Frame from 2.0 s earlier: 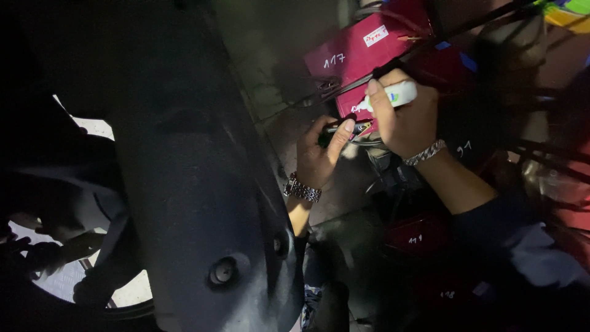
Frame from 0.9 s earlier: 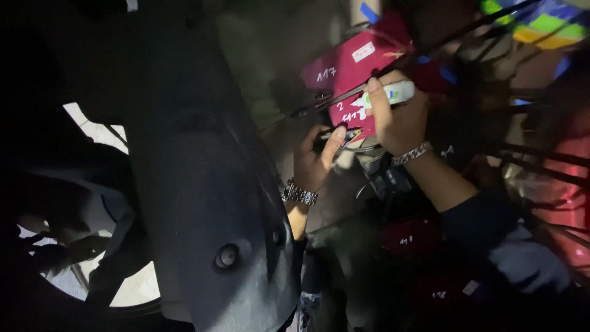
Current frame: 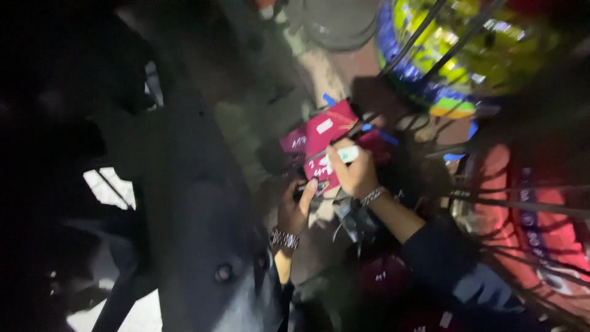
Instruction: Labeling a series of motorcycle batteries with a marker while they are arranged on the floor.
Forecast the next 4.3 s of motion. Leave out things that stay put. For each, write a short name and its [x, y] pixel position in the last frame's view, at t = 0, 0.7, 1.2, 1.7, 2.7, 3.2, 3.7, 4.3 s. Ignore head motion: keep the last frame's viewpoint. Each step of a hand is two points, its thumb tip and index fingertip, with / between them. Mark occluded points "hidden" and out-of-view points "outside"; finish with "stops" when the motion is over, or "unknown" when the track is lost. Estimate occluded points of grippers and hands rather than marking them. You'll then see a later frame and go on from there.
white correction marker pen: [343, 157] [339, 155] [342, 153] [347, 153] [344, 158] [356, 227] [361, 267] [365, 268]
left hand: [315, 182]/[312, 186] [319, 182]/[316, 187] [317, 181]/[315, 188] [317, 181]/[314, 190] [317, 182]/[313, 187] [315, 233]/[297, 221] [336, 269]/[334, 259] [337, 270]/[336, 266]
right hand: [331, 148]/[333, 157] [326, 149]/[327, 158] [329, 145]/[332, 154] [334, 144]/[335, 155] [330, 151]/[331, 150] [344, 227]/[344, 212] [347, 269]/[345, 257] [349, 269]/[353, 265]

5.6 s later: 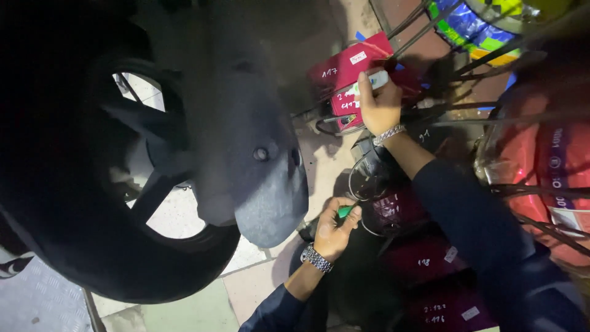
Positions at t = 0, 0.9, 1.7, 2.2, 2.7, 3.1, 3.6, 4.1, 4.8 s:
white correction marker pen: [371, 82] [369, 82] [330, 161] [345, 197] [381, 137] [345, 54] [338, 59] [339, 58] [342, 56]
green pen cap: [345, 211] [342, 210] [322, 210] [309, 210] [317, 215] hidden hidden hidden hidden
left hand: [359, 208]/[356, 206] [357, 207]/[352, 205] [303, 203]/[304, 186] [319, 206]/[322, 202] [327, 209]/[328, 206] [319, 218]/[318, 225] [330, 219]/[329, 216] stops
right hand: [361, 74]/[362, 79] [358, 74]/[360, 78] [323, 159]/[322, 165] [334, 196]/[335, 203] [370, 130]/[366, 139] [331, 51]/[336, 60] [324, 53]/[336, 68] [325, 54]/[336, 68] [331, 51]/[336, 59]

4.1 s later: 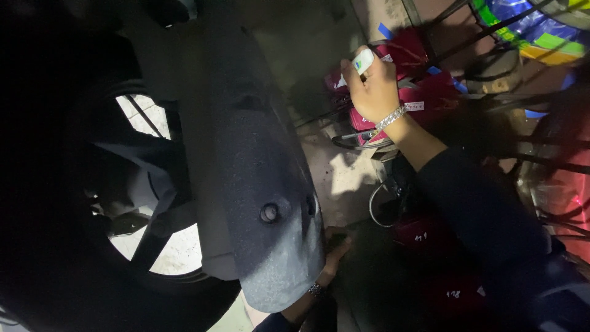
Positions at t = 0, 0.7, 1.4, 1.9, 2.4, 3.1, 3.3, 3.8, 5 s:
white correction marker pen: [359, 65] [363, 61] [361, 61] [373, 59] [392, 153] [443, 236] [441, 235] [440, 233] [444, 223]
green pen cap: hidden hidden hidden hidden [355, 239] [378, 252] [382, 261] hidden hidden
left hand: [350, 240]/[347, 234] [351, 240]/[349, 236] [351, 241]/[350, 236] [353, 244]/[352, 242] [371, 241]/[368, 233] [386, 237]/[388, 240] [387, 242]/[393, 244] [399, 240]/[399, 252] [400, 242]/[398, 256]
right hand: [342, 61]/[355, 77] [350, 56]/[355, 65] [342, 56]/[353, 68] [360, 49]/[359, 54] [399, 145]/[402, 177] [426, 240]/[430, 232] [423, 235]/[426, 230] [423, 231]/[424, 229] [428, 219]/[430, 220]

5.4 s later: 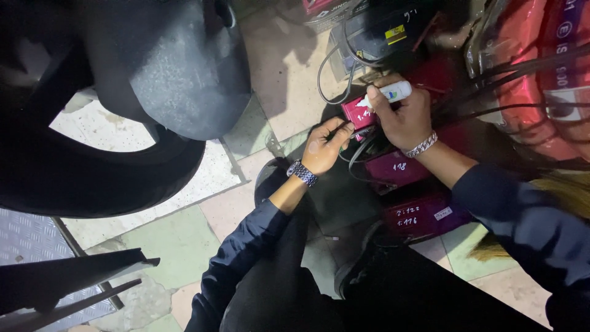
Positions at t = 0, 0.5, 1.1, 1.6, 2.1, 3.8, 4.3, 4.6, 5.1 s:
white correction marker pen: [388, 93] [392, 95] [387, 91] [386, 93] [392, 87] outside outside outside outside
left hand: [350, 126]/[349, 140] [350, 125]/[348, 140] [350, 125]/[348, 139] [350, 126]/[348, 138] [349, 125]/[348, 139] [350, 131]/[352, 138] [350, 130]/[351, 139] [349, 130]/[351, 138] [342, 131]/[336, 131]
right hand: [372, 88]/[376, 89] [377, 93]/[377, 100] [371, 87]/[375, 88] [370, 90]/[375, 91] [378, 83]/[377, 90] outside outside outside outside

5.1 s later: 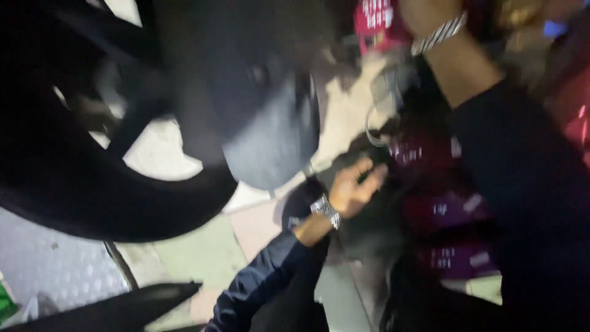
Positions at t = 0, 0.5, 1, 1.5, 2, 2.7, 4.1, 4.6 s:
white correction marker pen: [422, 40] [489, 163] [470, 227] [462, 224] [465, 221] [456, 219] [448, 290] [391, 293]
left hand: [382, 170]/[375, 168] [392, 211]/[381, 201] [405, 215]/[400, 220] [411, 223]/[404, 234] [411, 221]/[403, 232] [413, 223]/[404, 237] [400, 251]/[388, 237] [355, 252]/[352, 265]
right hand: outside/[390, 15] [527, 156]/[520, 148] [456, 221]/[452, 222] [451, 215]/[448, 218] [451, 213]/[449, 214] [441, 212]/[442, 209] [432, 288]/[439, 281] [387, 300]/[386, 287]

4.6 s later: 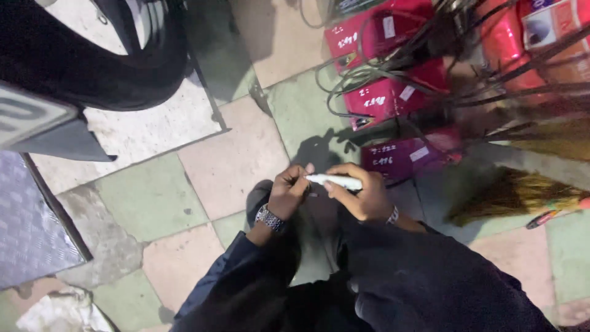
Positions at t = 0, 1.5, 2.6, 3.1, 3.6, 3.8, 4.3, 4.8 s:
white correction marker pen: [335, 182] [341, 176] [352, 199] [348, 194] [345, 193] [345, 194] [328, 174] [328, 174]
green pen cap: hidden [303, 165] [317, 187] [314, 186] [315, 186] [314, 185] [297, 171] [297, 172]
left hand: [309, 172]/[307, 186] [326, 157]/[314, 169] [335, 192]/[333, 187] [332, 190]/[330, 184] [329, 185]/[330, 185] [332, 184]/[328, 184] [312, 163]/[313, 169] [313, 165]/[313, 171]
right hand: [330, 187]/[330, 178] [331, 176]/[329, 177] [342, 199]/[338, 201] [340, 195]/[337, 199] [332, 191]/[331, 202] [331, 191]/[329, 202] [341, 173]/[343, 161] [340, 175]/[340, 163]

